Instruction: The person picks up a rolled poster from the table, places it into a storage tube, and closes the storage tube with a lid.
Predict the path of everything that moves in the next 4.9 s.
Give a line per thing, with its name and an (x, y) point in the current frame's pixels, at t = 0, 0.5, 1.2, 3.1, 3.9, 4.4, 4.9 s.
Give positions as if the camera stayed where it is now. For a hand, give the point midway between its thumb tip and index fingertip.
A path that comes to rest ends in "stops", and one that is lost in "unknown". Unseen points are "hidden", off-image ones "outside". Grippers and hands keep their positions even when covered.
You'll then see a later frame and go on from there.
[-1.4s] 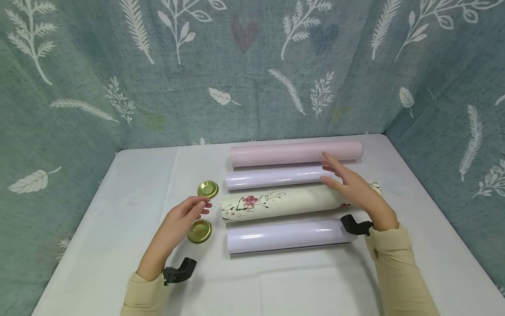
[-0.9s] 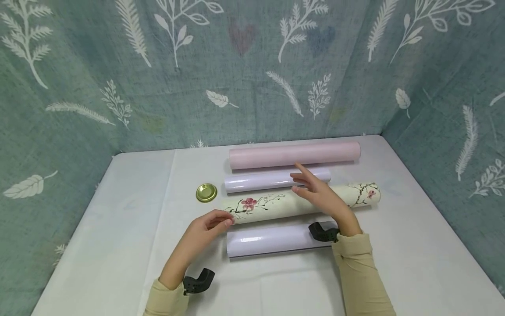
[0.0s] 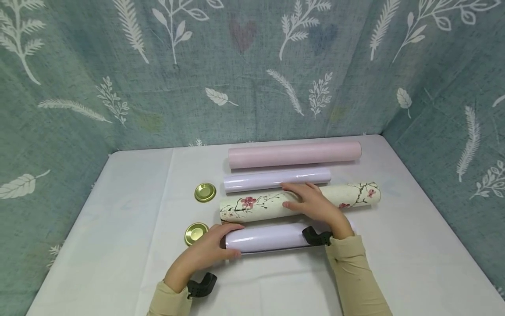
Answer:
glossy white rolled poster: (287, 238) (275, 235) (248, 229) (174, 212) (158, 198) (167, 197) (167, 198)
cream floral storage tube: (300, 202) (300, 202) (300, 202) (320, 188) (325, 184) (319, 185) (316, 184)
left hand: (233, 239) (219, 233) (185, 221) (101, 215) (88, 218) (98, 215) (100, 214)
right hand: (272, 193) (272, 193) (272, 198) (291, 188) (296, 183) (293, 184) (291, 184)

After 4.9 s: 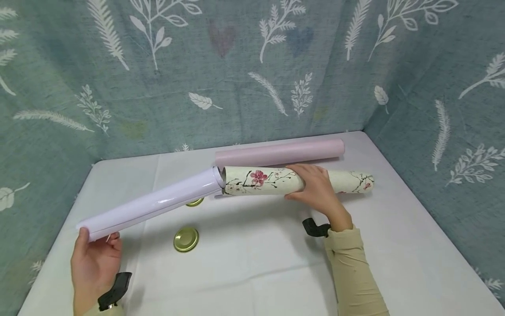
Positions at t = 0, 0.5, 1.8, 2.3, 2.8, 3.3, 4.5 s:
glossy white rolled poster: (152, 204) (152, 204) (153, 213) (158, 214) (162, 215) (166, 217) (172, 218)
cream floral storage tube: (301, 182) (301, 182) (298, 189) (298, 193) stops
left hand: (83, 224) (82, 225) (85, 220) (94, 219) (96, 218) (101, 218) (111, 220)
right hand: (276, 182) (276, 182) (272, 191) (270, 195) (269, 196) stops

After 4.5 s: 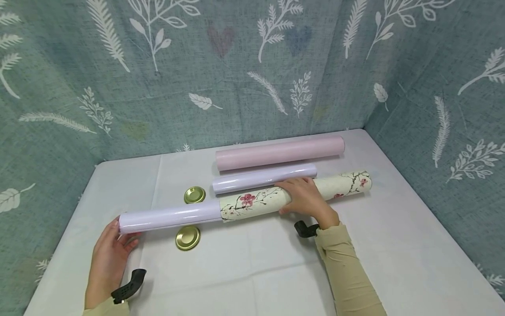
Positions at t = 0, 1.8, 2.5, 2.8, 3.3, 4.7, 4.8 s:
glossy white rolled poster: (174, 217) (181, 217) (184, 217) (186, 216) (188, 217) stops
left hand: (114, 219) (130, 216) (138, 217) (143, 216) (147, 219) (155, 222) (156, 222)

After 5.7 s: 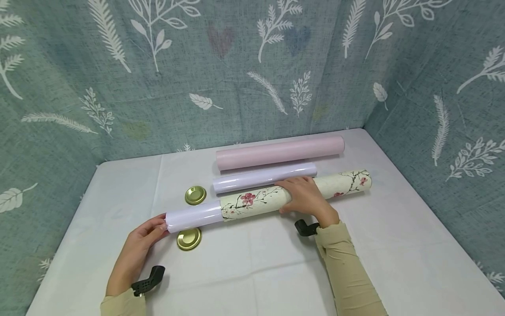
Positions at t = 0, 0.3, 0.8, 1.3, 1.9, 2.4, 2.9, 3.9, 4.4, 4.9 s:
glossy white rolled poster: (194, 216) (195, 216) (195, 216) (197, 215) (198, 215) (200, 214) (201, 214) (205, 213) stops
left hand: (160, 223) (160, 222) (160, 219) (163, 218) (166, 218) (168, 218) (171, 218) (179, 218) (182, 223) (184, 224)

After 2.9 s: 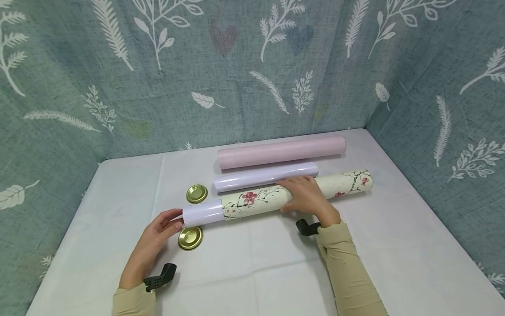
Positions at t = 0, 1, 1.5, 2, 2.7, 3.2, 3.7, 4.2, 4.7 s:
glossy white rolled poster: (203, 212) (207, 212) (207, 212) (208, 211) (211, 212) stops
left hand: (173, 216) (181, 217) (183, 222) (186, 223) (190, 222) (194, 221) (198, 221) stops

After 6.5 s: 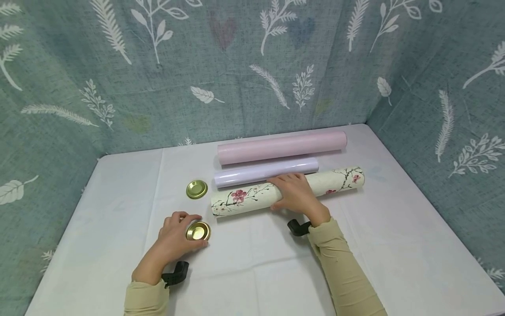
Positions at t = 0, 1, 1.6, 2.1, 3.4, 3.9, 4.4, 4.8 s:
round gold metal lid: (198, 233) (190, 217) (186, 220) (185, 221) (196, 209) (200, 208) stops
left hand: (195, 229) (188, 213) (182, 215) (180, 215) (193, 210) stops

